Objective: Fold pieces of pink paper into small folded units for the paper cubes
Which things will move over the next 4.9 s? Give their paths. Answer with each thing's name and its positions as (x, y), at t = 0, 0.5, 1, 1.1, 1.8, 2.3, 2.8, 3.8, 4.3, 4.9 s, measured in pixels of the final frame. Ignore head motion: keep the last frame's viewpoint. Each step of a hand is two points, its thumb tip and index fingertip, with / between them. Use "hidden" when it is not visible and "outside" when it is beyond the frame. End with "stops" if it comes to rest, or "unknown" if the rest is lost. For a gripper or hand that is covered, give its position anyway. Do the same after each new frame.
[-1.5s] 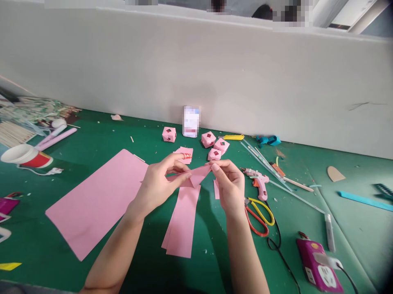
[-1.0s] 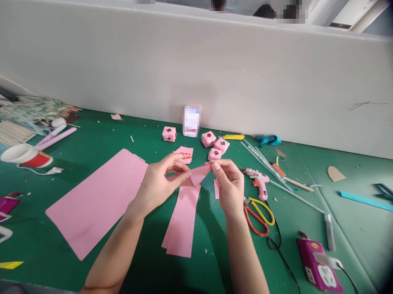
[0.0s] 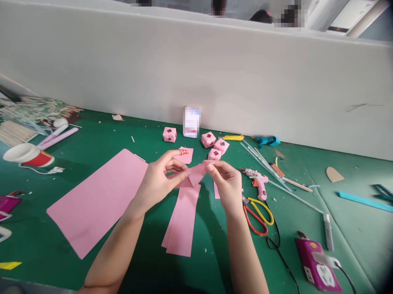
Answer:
folded pink paper strip: (195, 176) (194, 179) (194, 176) (194, 177) (192, 180) (184, 187) (178, 185) (175, 181) (175, 177) (169, 173)
left hand: (191, 171)/(186, 156) (194, 173)/(188, 157) (192, 171)/(185, 156) (192, 172)/(186, 156) (192, 172)/(186, 156) (190, 171)/(185, 153) (186, 168)/(179, 151) (182, 167)/(172, 143) (183, 167)/(170, 139) (172, 160)/(157, 135)
right hand: (206, 165)/(204, 164) (206, 164)/(204, 170) (201, 167)/(199, 170) (201, 167)/(199, 171) (201, 166)/(201, 173) (195, 170)/(196, 177) (181, 180)/(181, 184) (183, 177)/(181, 184) (187, 174)/(182, 181) unknown

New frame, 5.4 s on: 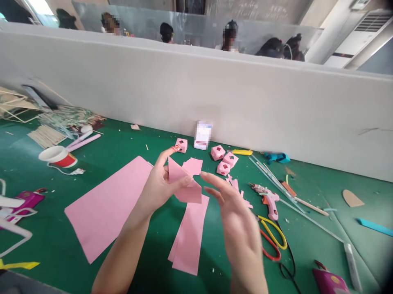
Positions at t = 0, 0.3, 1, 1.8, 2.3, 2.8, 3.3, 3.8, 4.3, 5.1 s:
folded pink paper strip: (185, 185) (188, 193) (186, 193) (187, 191) (192, 195) (188, 198) (180, 199) (187, 206) (185, 202) (185, 201)
left hand: (192, 177)/(177, 148) (196, 183)/(185, 153) (200, 185)/(190, 158) (198, 183)/(187, 156) (199, 182)/(190, 157) (199, 185)/(193, 159) (192, 179)/(184, 156) (183, 167)/(172, 150) (188, 172)/(179, 153) (182, 167)/(175, 147)
right hand: (211, 280)/(206, 240) (201, 193)/(198, 201) (202, 189)/(200, 193) (202, 191)/(200, 190) (204, 192)/(204, 200) (201, 194)/(201, 201) (192, 193)/(190, 193) (191, 195)/(192, 207) (190, 193)/(192, 206) (192, 192)/(191, 203)

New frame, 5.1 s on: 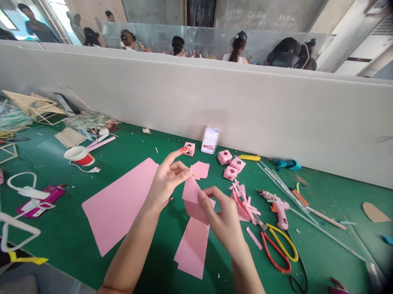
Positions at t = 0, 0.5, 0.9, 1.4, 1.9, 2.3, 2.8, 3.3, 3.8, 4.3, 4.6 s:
folded pink paper strip: (194, 201) (201, 193) (200, 193) (201, 188) (205, 188) (204, 190) (202, 193) (202, 192) (203, 191) (204, 193) (204, 195)
left hand: (193, 169)/(186, 150) (207, 180)/(199, 159) (209, 184)/(200, 160) (207, 179)/(194, 155) (212, 196)/(203, 156) (208, 181)/(200, 160) (208, 179)/(197, 158) (207, 179)/(198, 159) (207, 182)/(200, 160) (209, 184)/(202, 161) (210, 186)/(204, 163)
right hand: (201, 193)/(199, 203) (211, 188)/(207, 194) (215, 187)/(212, 194) (211, 192)/(210, 180) (216, 188)/(212, 181) (218, 186)/(214, 185) (218, 187)/(214, 186) (216, 187)/(214, 186) (217, 188)/(216, 189) stops

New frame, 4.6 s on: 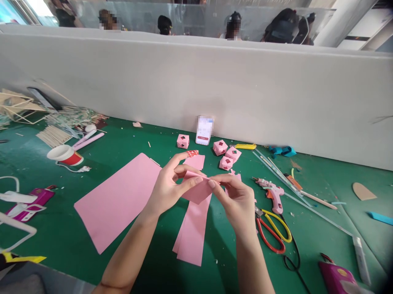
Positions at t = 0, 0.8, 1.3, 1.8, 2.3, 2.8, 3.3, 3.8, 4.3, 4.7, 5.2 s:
folded pink paper strip: (198, 188) (198, 188) (198, 190) (199, 191) (198, 197) (207, 184) (208, 184) (207, 185) (210, 188) (211, 188) (210, 193)
left hand: (203, 178)/(196, 154) (204, 179)/(198, 156) (203, 176)/(196, 156) (199, 171)/(192, 156) (201, 174)/(194, 156) (207, 187)/(200, 156) (205, 181)/(196, 154) (203, 181)/(194, 155) (203, 185)/(197, 157) (205, 184)/(203, 164) (209, 191)/(206, 160)
right hand: (209, 182)/(208, 182) (209, 181)/(208, 182) (206, 182)/(206, 180) (212, 179)/(210, 181) (207, 180)/(206, 182) (222, 174)/(221, 178) (227, 173)/(225, 177) (226, 175)/(225, 178) (223, 179)/(222, 178) (225, 179)/(224, 180) (221, 178)/(218, 180)

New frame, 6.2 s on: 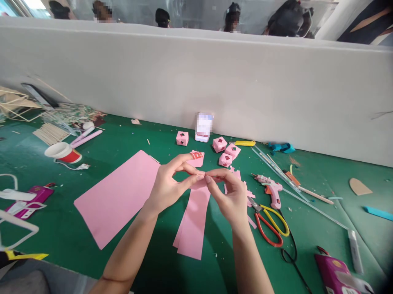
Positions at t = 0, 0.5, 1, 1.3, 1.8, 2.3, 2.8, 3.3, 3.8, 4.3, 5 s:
folded pink paper strip: (200, 179) (198, 182) (191, 173) (199, 178) (201, 180) (201, 186) (207, 174) (206, 177) (202, 178) (202, 178) (202, 173)
left hand: (203, 175)/(198, 158) (198, 172)/(193, 155) (186, 166)/(177, 150) (191, 171)/(183, 154) (200, 176)/(203, 157) (192, 170)/(193, 146) (195, 172)/(187, 145) (198, 174)/(197, 153) (190, 171)/(192, 166) (192, 170)/(193, 164) (199, 169)/(193, 148)
right hand: (207, 177)/(205, 176) (214, 177)/(214, 179) (230, 170)/(230, 171) (216, 177)/(215, 169) (208, 179)/(206, 180) (209, 178)/(206, 181) (220, 175)/(215, 175) (212, 178)/(211, 169) (233, 173)/(231, 173) (216, 173)/(215, 171) (213, 175)/(211, 170)

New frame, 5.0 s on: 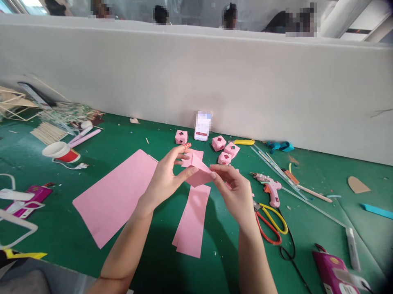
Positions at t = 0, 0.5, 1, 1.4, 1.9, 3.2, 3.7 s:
left hand: (197, 167)/(192, 147) (197, 165)/(189, 147) (196, 169)/(193, 148) (194, 170)/(193, 149) (202, 172)/(198, 153) (200, 172)/(193, 155) (203, 174)/(198, 165)
right hand: (211, 174)/(210, 169) (214, 172)/(212, 168) (222, 168)/(216, 163) (204, 177)/(208, 161) (214, 173)/(210, 169) (204, 176)/(203, 178) (207, 177)/(205, 181)

